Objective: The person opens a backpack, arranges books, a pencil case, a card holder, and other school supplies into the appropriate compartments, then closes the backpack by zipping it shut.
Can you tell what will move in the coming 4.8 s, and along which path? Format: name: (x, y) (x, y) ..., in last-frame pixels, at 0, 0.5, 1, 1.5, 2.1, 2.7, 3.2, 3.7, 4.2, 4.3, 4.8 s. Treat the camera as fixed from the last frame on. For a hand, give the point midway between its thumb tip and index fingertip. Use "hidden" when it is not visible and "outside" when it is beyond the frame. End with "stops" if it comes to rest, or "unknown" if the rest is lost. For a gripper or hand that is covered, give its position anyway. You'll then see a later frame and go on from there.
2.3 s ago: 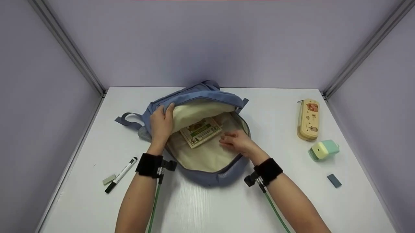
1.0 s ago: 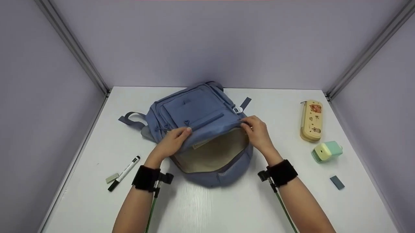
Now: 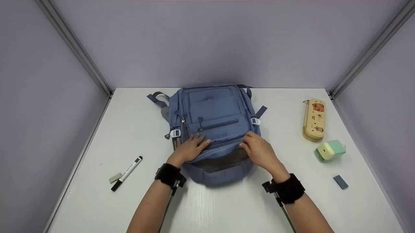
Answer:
right hand: (239, 145) (239, 154) (253, 142) (265, 127) (261, 127) (258, 127) (263, 131) (263, 132) (263, 138) (264, 140) (265, 147)

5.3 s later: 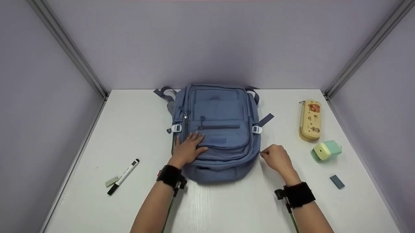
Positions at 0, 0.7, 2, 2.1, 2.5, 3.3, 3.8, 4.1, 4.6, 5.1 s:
left hand: (205, 142) (205, 141) (210, 148) (212, 156) (219, 174) (216, 171) (202, 171) (198, 168) (204, 169) (197, 169)
right hand: (261, 155) (244, 169) (226, 172) (226, 171) (223, 173) (225, 161) (225, 161) (226, 161) (215, 163) (216, 160)

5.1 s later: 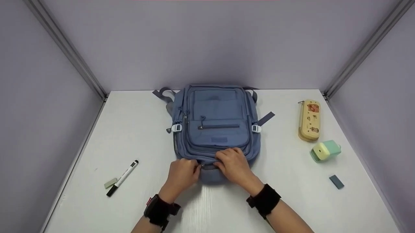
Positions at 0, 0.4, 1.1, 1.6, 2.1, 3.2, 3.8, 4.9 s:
left hand: (196, 170) (179, 167) (169, 157) (167, 147) (167, 139) (168, 129) (195, 139) (198, 148)
right hand: (214, 161) (215, 161) (216, 163) (217, 165) (216, 166) (216, 166) (225, 147) (231, 150)

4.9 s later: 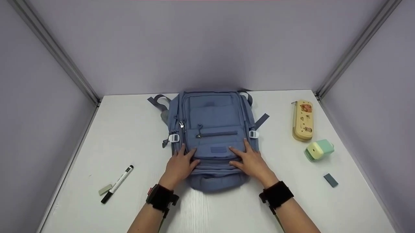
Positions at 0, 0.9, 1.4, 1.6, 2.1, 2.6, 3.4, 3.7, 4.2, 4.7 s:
left hand: (196, 154) (174, 127) (179, 125) (178, 126) (178, 128) (177, 137) (179, 147) (177, 145) (176, 146) (177, 158)

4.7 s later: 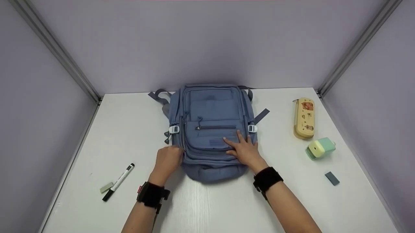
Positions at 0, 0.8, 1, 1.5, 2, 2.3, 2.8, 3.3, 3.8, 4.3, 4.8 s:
left hand: (178, 154) (196, 163) (200, 164) (207, 164) (211, 169) (211, 172) (201, 157) (199, 157) (200, 157) (199, 161) (206, 165)

